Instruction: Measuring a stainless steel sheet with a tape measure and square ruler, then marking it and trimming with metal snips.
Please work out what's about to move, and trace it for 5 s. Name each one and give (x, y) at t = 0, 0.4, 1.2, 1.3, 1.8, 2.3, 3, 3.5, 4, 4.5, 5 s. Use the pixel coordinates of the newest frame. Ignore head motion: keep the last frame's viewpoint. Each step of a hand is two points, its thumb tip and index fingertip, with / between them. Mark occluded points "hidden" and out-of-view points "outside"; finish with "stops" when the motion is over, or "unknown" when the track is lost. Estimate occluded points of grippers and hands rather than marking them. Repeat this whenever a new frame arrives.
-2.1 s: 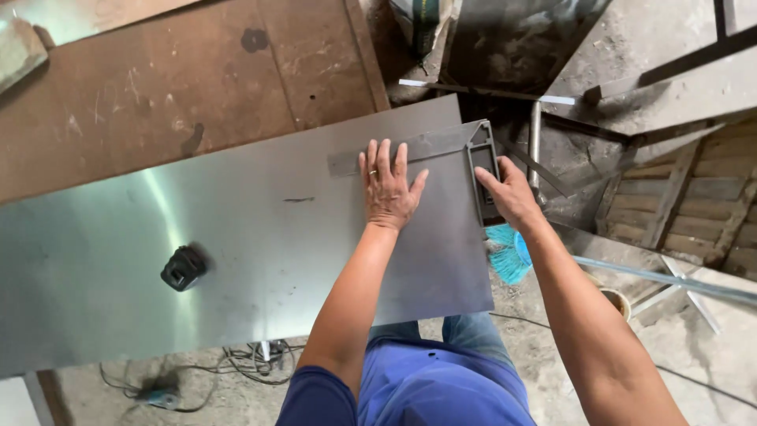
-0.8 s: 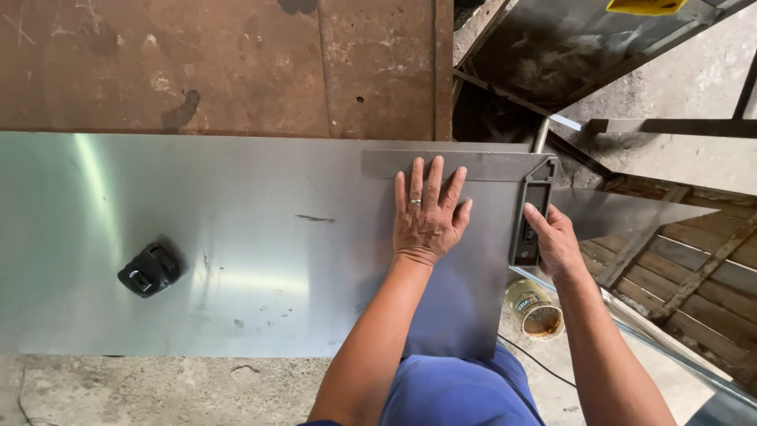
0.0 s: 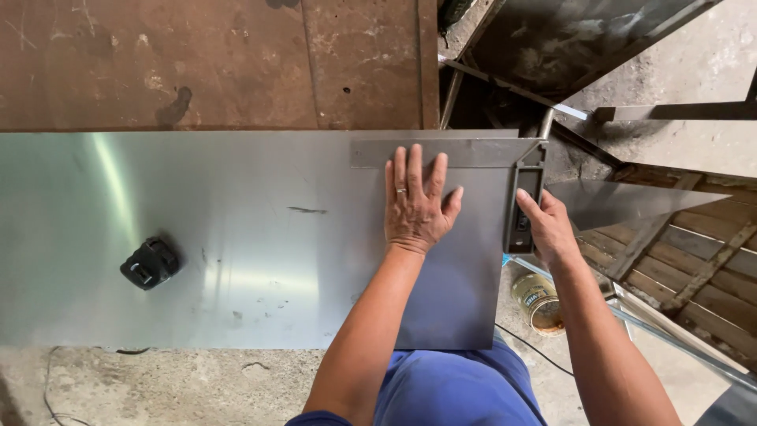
steel try square with black handle: (479, 154) (485, 153) (489, 153) (488, 155) (490, 156) (466, 161) (493, 151) (493, 152) (504, 277) (549, 425) (512, 359)
thin metal scriber: hidden hidden hidden hidden (550, 104) (398, 133) hidden hidden hidden outside outside
left hand: (460, 188)/(443, 152) (501, 196)/(426, 152) (492, 165)/(385, 148) (495, 166)/(385, 147) (494, 165)/(385, 145) (494, 164)/(384, 145) (492, 162)/(384, 145) (496, 168)/(386, 145) (521, 349)/(479, 261) outside (526, 353)/(523, 321)
right hand: (522, 192)/(513, 193) (519, 193)/(509, 191) (519, 191)/(508, 194) (520, 191)/(509, 195) (557, 135)/(554, 110) (415, 131)/(399, 126) (577, 134)/(561, 135) (512, 157)/(520, 172) (547, 313)/(532, 328) outside outside

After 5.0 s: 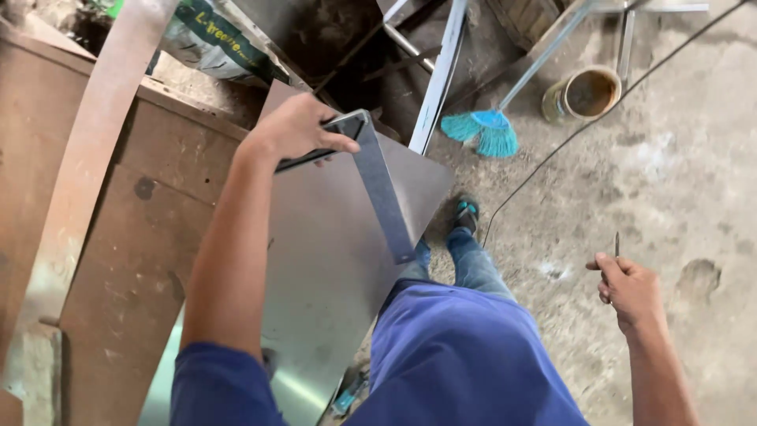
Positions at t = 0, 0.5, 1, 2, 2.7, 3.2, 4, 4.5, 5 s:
steel try square with black handle: (371, 160) (397, 161) (402, 173) (408, 179) stops
thin metal scriber: (616, 246) hidden hidden (381, 247) (381, 249) (384, 247) (385, 248) (391, 245) (436, 170)
left hand: (356, 146)/(340, 137) (395, 141)/(404, 116) (405, 152)/(404, 131) (405, 161)/(413, 127) (404, 161)/(413, 133) (404, 166)/(408, 134) stops
right hand: (597, 254)/(588, 266) (472, 265)/(474, 271) (421, 269)/(422, 263) (379, 272)/(372, 246) (377, 274)/(371, 244) (380, 272)/(373, 243) (380, 273)/(374, 243) (393, 264)/(383, 232) (437, 191)/(440, 176)

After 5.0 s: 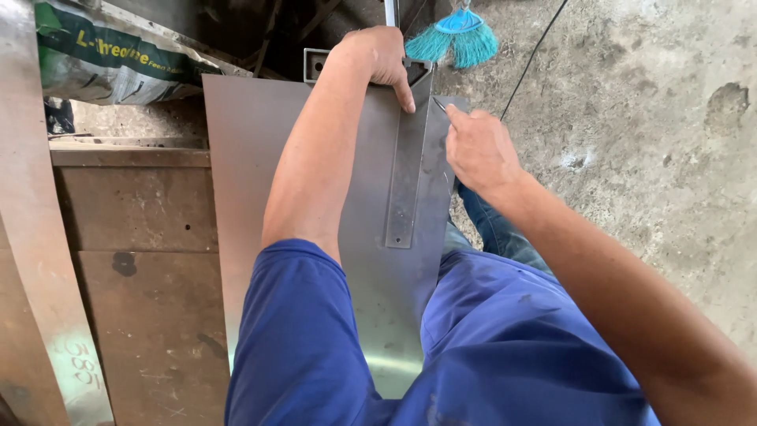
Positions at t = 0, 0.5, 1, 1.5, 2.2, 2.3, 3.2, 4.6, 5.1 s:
steel try square with black handle: (412, 128) (410, 131) (411, 131) (411, 129) (411, 127) (409, 126) (408, 129) (424, 131) (431, 133)
thin metal scriber: (440, 105) (430, 141) (429, 221) (421, 189) (415, 222) hidden hidden hidden hidden
left hand: (402, 113)/(382, 78) (403, 114)/(384, 82) (403, 112)/(388, 65) (402, 111)/(385, 73) (401, 114)/(391, 62) (401, 115)/(392, 62) (399, 115)/(388, 69) (418, 116)/(405, 64) (425, 117)/(413, 62)
right hand: (451, 130)/(447, 110) (444, 169)/(443, 144) (444, 216)/(446, 214) (435, 163)/(436, 165) (427, 197)/(429, 196) (434, 162)/(436, 159) (460, 65)/(465, 64) (435, 207)/(439, 215) (434, 207)/(440, 218)

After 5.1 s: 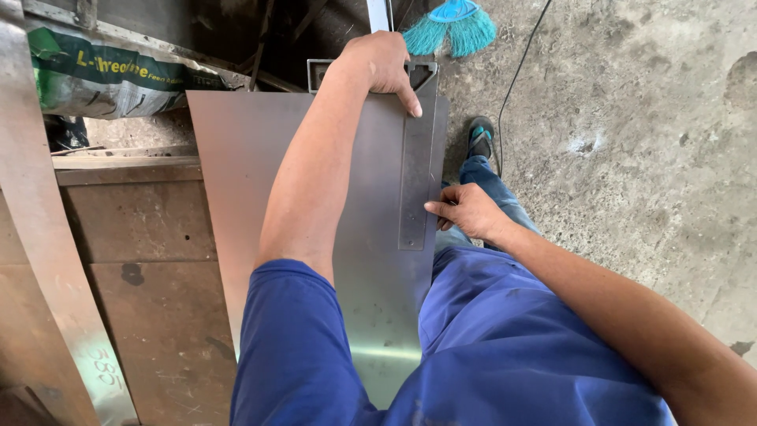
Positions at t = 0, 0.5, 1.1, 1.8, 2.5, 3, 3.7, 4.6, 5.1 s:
steel try square with black handle: (420, 133) (422, 133) (421, 132) (423, 130) (420, 132) (422, 129) (422, 128) (361, 125) (322, 273)
thin metal scriber: hidden hidden hidden (441, 221) (454, 59) (434, 217) (438, 224) hidden hidden
left hand: (411, 118)/(398, 61) (412, 118)/(396, 71) (413, 117)/(397, 68) (413, 116)/(396, 72) (413, 116)/(396, 73) (413, 115)/(401, 62) (413, 117)/(401, 61) (354, 140)/(330, 96) (299, 277)/(284, 276)
right hand: (428, 206)/(436, 216) (429, 206)/(437, 217) (479, 176)/(474, 166) (449, 224)/(453, 216) (466, 60)/(484, 58) (440, 205)/(443, 196) (439, 226)/(444, 216) (601, 190)/(616, 206) (654, 213)/(647, 217)

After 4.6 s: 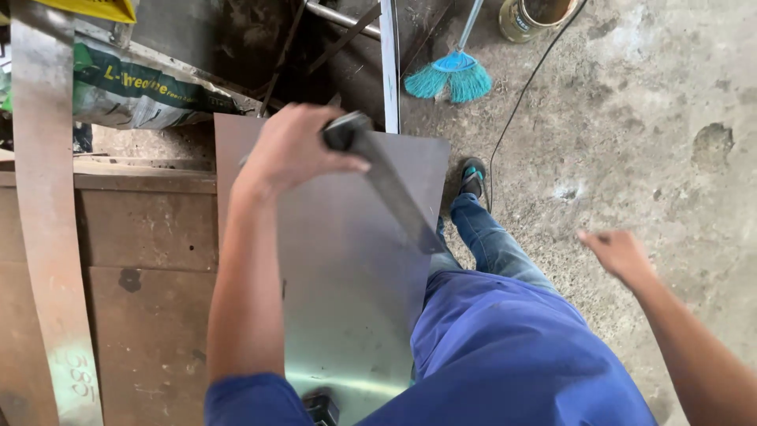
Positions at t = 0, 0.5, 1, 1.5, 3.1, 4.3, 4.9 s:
steel try square with black handle: (373, 160) (321, 289) (406, 295) (520, 257) (472, 222) (363, 340) (363, 340)
thin metal scriber: hidden hidden (607, 172) (671, 109) hidden (319, 343) hidden
black and yellow metal snips: hidden hidden hidden hidden hidden (421, 127) (463, 59)
left hand: (364, 172)/(346, 132) (298, 293)/(283, 292) (381, 312)/(373, 316) (503, 302)/(499, 298) (498, 240)/(483, 258) (456, 135)/(441, 128) (461, 146)/(458, 137)
right hand: (579, 236)/(592, 251) (626, 261)/(620, 263) (622, 183)/(617, 180) (678, 127)/(683, 134) unknown

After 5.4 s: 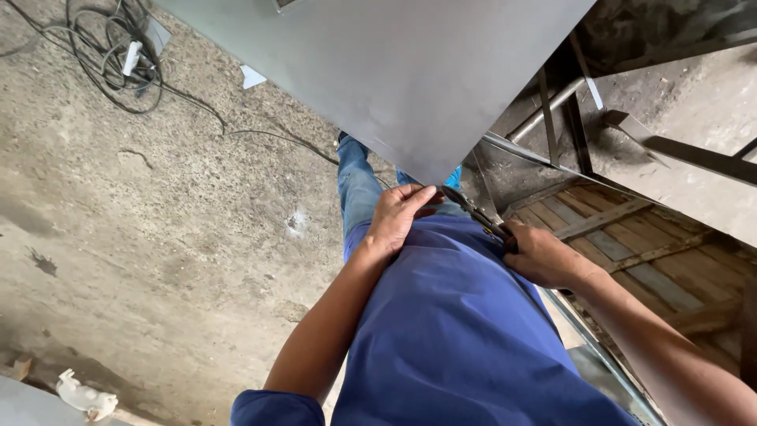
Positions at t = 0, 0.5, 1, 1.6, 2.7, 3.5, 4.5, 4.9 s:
black and yellow metal snips: (483, 219) (484, 219) (484, 220) (484, 217) (486, 218) (504, 202) stops
left hand: (429, 189)/(436, 190) (430, 190)/(436, 189) (431, 190)/(436, 190) (432, 188)/(437, 188) (432, 187)/(438, 189) (449, 172)/(451, 165) stops
right hand: (508, 256)/(504, 235) (507, 255)/(503, 235) (504, 253)/(505, 238) (493, 246)/(503, 231) (504, 247)/(509, 236) (521, 236)/(524, 225) (517, 234)/(527, 222) (513, 229)/(522, 220)

